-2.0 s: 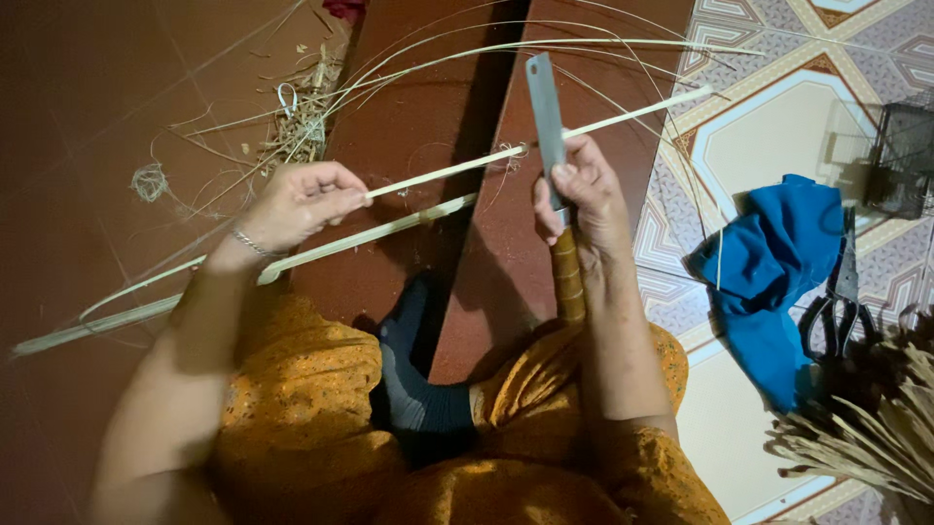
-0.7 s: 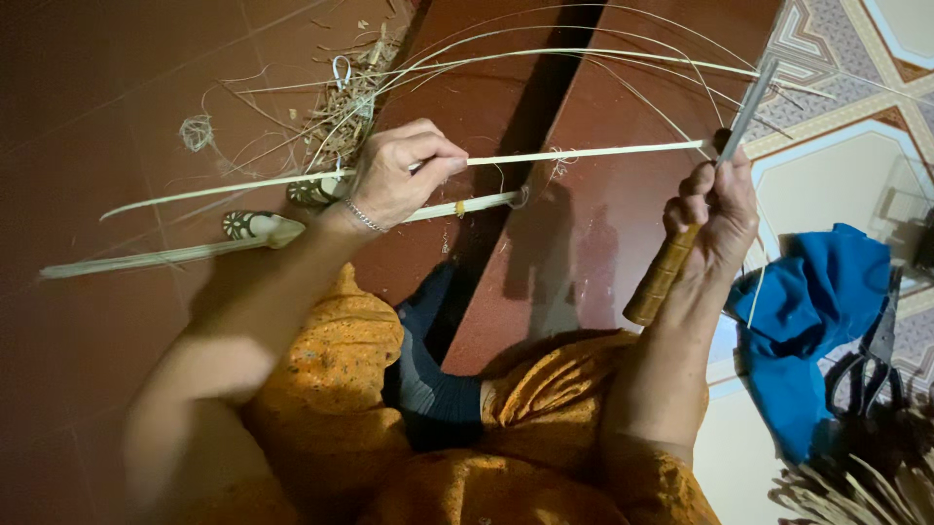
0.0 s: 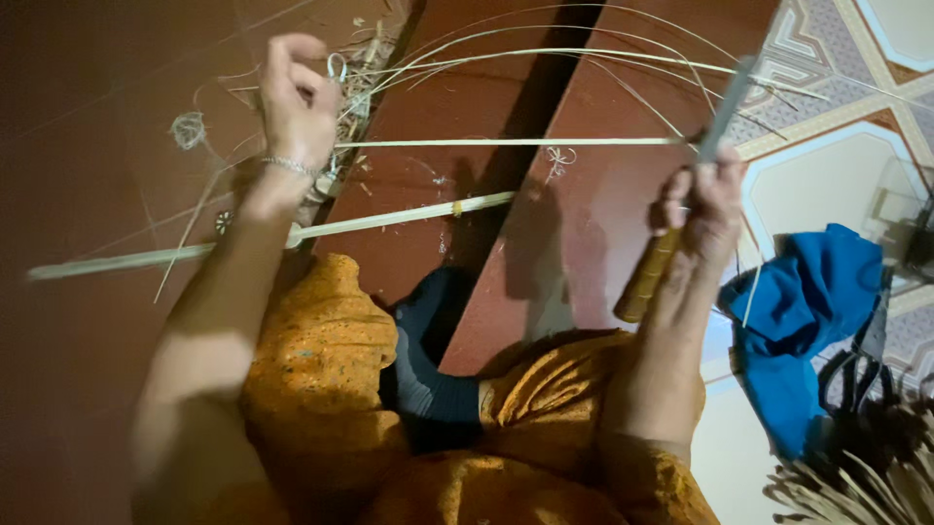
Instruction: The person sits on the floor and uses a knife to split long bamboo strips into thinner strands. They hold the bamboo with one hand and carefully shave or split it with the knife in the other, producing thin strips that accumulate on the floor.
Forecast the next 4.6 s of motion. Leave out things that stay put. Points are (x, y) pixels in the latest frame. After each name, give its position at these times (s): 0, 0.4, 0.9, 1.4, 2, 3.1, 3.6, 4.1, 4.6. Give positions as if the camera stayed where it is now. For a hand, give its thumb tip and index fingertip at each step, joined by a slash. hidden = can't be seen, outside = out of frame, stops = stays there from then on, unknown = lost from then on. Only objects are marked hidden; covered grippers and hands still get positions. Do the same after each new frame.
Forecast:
wooden-handled knife: (689, 190) (555, 215) (610, 212) (580, 227) (579, 231) (578, 236) (573, 237) (571, 230) (582, 228)
long thin bamboo strip: (394, 143) (294, 189) (303, 170) (305, 182) (310, 194) (323, 199) (319, 190) (327, 195) (332, 192)
left hand: (330, 82)/(318, 47) (511, 175)/(516, 160) (524, 169)/(518, 169) (531, 170)/(530, 174) (540, 180)/(539, 181) (542, 188)/(535, 191) (543, 189)/(538, 191) (542, 195)/(533, 196) (538, 192)/(519, 205)
right hand: (709, 164)/(709, 144) (556, 197)/(556, 165) (627, 173)/(613, 166) (616, 181)/(568, 194) (611, 204)/(568, 191) (608, 215)/(557, 198) (607, 214)/(554, 190) (604, 208)/(562, 187) (620, 200)/(542, 193)

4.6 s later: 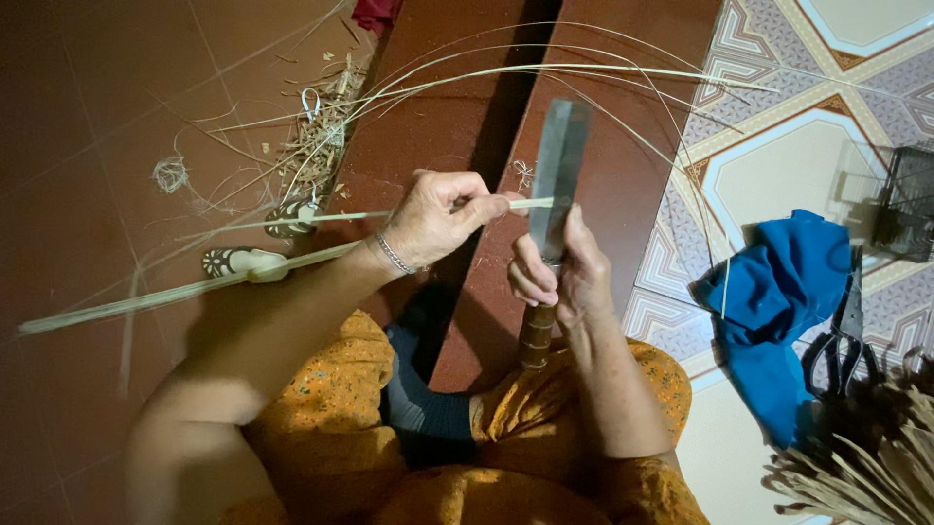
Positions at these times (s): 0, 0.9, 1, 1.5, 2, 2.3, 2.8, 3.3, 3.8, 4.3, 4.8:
wooden-handled knife: (549, 235) (546, 233) (545, 233) (541, 233) (559, 228) (562, 229) (551, 229) (528, 227) (516, 237) (540, 223) (594, 207)
long thin bamboo strip: (299, 220) (321, 231) (322, 221) (330, 234) (371, 228) (372, 228) (376, 229) (347, 246) (346, 258) (391, 238) (441, 178)
left hand: (504, 203)/(488, 216) (490, 206)/(487, 215) (488, 202)/(484, 217) (498, 204)/(493, 215) (489, 206)/(491, 211) (486, 209)/(484, 215) (493, 207)/(492, 212) (510, 200)/(506, 177) (526, 197)/(518, 190) (448, 151)/(448, 160) (200, 57)/(219, 76)
right hand: (582, 205)/(507, 204) (582, 202)/(513, 203) (583, 206)/(518, 192) (577, 210)/(506, 212) (597, 200)/(524, 192) (601, 200)/(512, 206) (586, 205)/(513, 202) (548, 198)/(519, 204) (531, 209)/(502, 217) (551, 177)/(511, 198) (620, 167)/(580, 178)

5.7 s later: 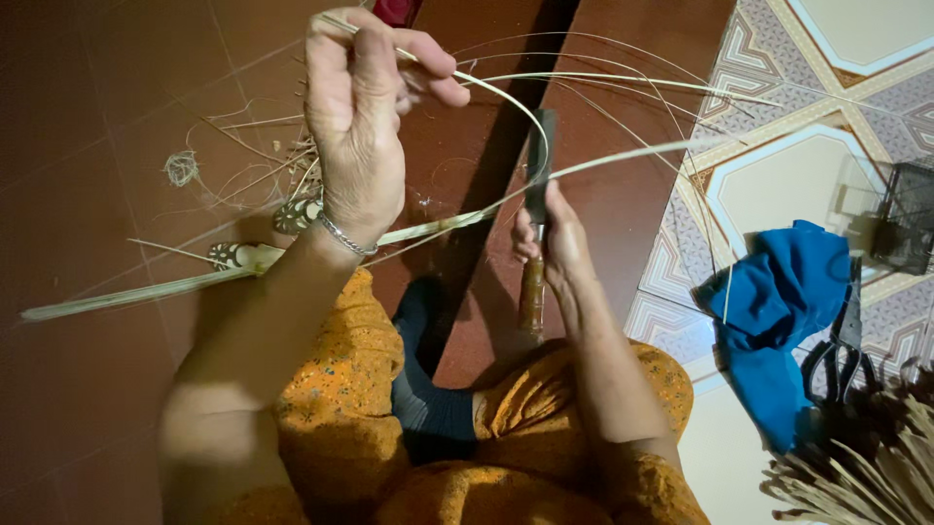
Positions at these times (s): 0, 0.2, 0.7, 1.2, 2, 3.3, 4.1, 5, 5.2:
wooden-handled knife: (536, 220) (526, 230) (520, 233) (598, 202) (642, 195) (555, 217) (595, 207) (552, 217) (547, 219)
long thin bamboo strip: (504, 200) (500, 205) (504, 201) (515, 182) (515, 183) (523, 195) (532, 175) (549, 154) (556, 159)
left hand: (362, 36)/(389, 50) (398, 56)/(405, 31) (537, 177)/(537, 166) (437, 95)/(445, 112) (327, 51)/(357, 64) (493, 146)/(498, 168) (386, 86)/(410, 107) (511, 182)/(513, 178) (506, 171)/(503, 171)
right hand: (556, 177)/(529, 199) (538, 187)/(514, 205) (531, 190)/(508, 210) (626, 164)/(585, 174) (679, 165)/(625, 154) (568, 178)/(548, 196) (617, 171)/(576, 174) (576, 176)/(546, 186) (569, 181)/(531, 179)

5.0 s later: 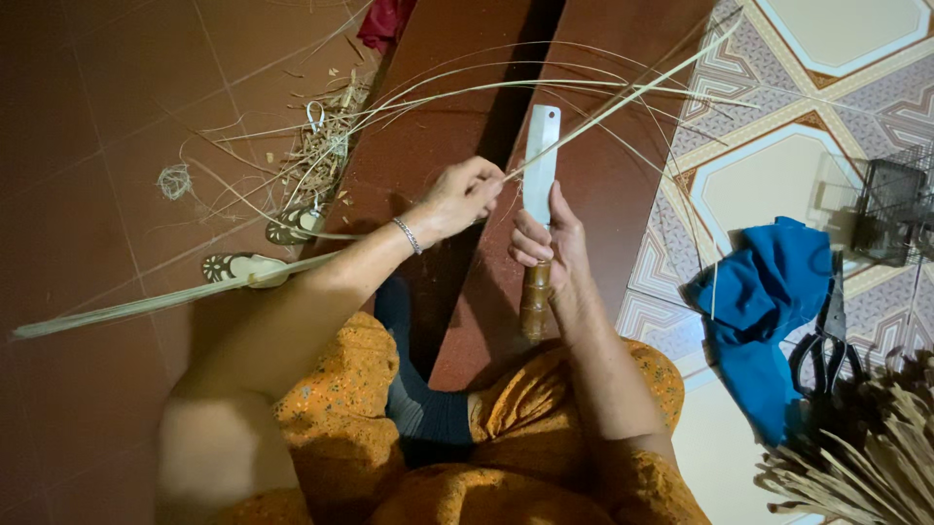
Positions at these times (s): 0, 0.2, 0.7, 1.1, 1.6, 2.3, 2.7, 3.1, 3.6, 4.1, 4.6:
wooden-handled knife: (537, 222) (532, 224) (530, 233) (524, 233) (531, 227) (509, 233) (534, 225) (516, 229) (534, 223) (514, 230) (541, 218)
long thin bamboo strip: (533, 160) (539, 166) (528, 188) (531, 189) (552, 185) (543, 185) (565, 176) (556, 184) (570, 171) (562, 173) (579, 156)
left hand: (497, 189)/(499, 185) (491, 178)/(488, 178) (488, 193)/(487, 196) (487, 196)/(484, 201) (476, 199)/(477, 205) (485, 197)/(482, 204) (473, 200)/(475, 204) (479, 202)/(480, 208) (468, 201)/(471, 211) (484, 199)/(483, 209) (464, 203)/(471, 218)
right hand: (559, 181)/(531, 192) (552, 186)/(515, 185) (548, 198)/(496, 189) (543, 198)/(495, 196) (552, 190)/(501, 189) (531, 197)/(495, 209) (560, 186)/(489, 188) (543, 198)/(490, 196) (560, 186)/(501, 182) (539, 192)/(485, 191) (574, 181)/(518, 167)

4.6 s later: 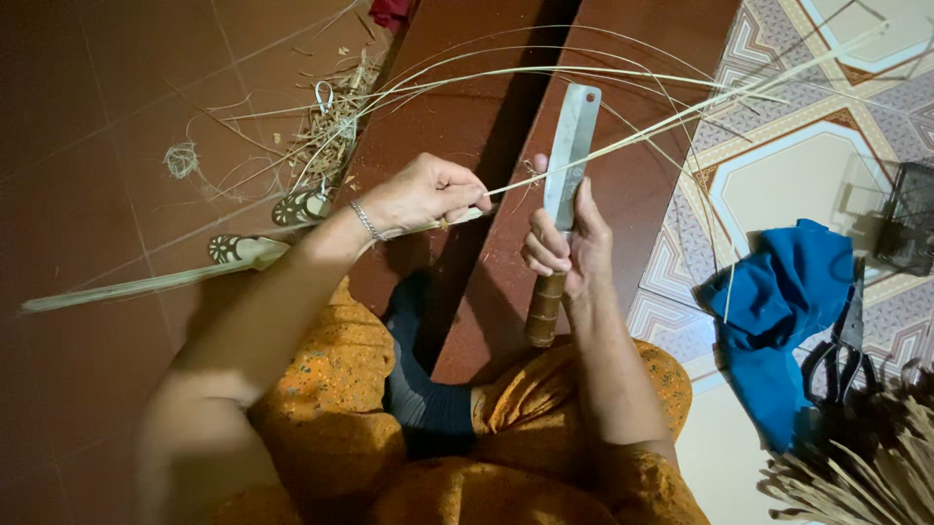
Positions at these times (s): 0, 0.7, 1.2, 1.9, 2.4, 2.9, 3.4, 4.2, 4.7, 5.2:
wooden-handled knife: (559, 214) (547, 222) (546, 223) (526, 224) (538, 224) (527, 225) (538, 226) (543, 223) (530, 228) (510, 235)
long thin bamboo strip: (601, 152) (597, 163) (604, 157) (585, 164) (604, 161) (598, 148) (615, 166) (626, 154) (620, 161) (616, 160)
right hand: (596, 178)/(537, 161) (580, 184)/(519, 182) (568, 187)/(502, 192) (557, 192)/(503, 188) (564, 188)/(494, 189) (554, 192)/(500, 192) (559, 192)/(494, 190) (562, 192)/(499, 183) (554, 197)/(503, 185) (538, 201)/(492, 223)

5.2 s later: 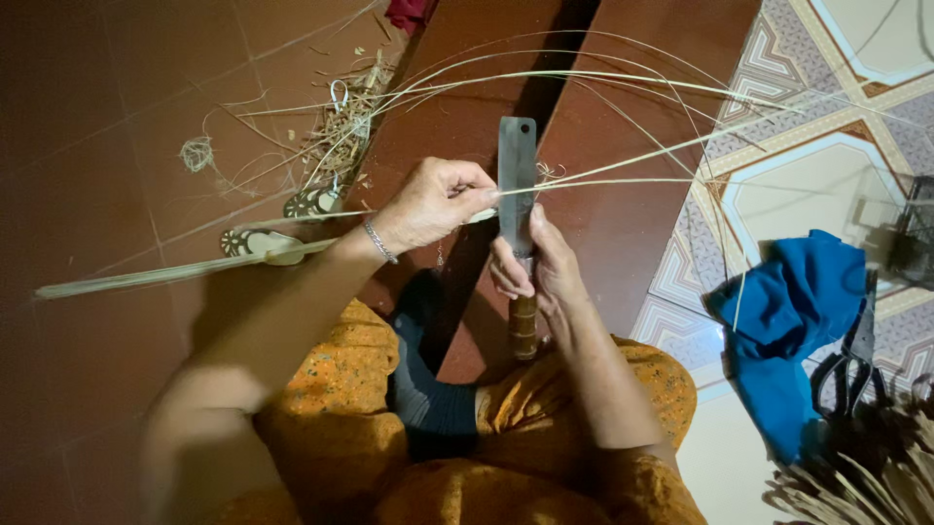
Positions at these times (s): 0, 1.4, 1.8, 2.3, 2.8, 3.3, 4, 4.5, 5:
wooden-handled knife: (518, 236) (512, 240) (514, 253) (482, 269) (483, 261) (475, 261) (544, 223) (541, 229) (534, 235)
long thin bamboo strip: (628, 163) (618, 179) (609, 170) (618, 151) (631, 108) (621, 79) (625, 176) (633, 185) (631, 194)
left hand: (495, 197)/(495, 201) (521, 187)/(520, 142) (538, 193)/(529, 201) (580, 165)/(570, 185) (610, 117)/(597, 130) (602, 87)/(592, 111) (494, 192)/(495, 194) (497, 195)/(503, 192) (498, 199)/(497, 204)
right hand: (548, 203)/(500, 224) (525, 203)/(496, 232) (520, 206)/(495, 237) (476, 228)/(464, 258) (483, 223)/(471, 254) (479, 231)/(453, 246) (570, 193)/(511, 177) (565, 200)/(511, 185) (558, 205)/(505, 193)

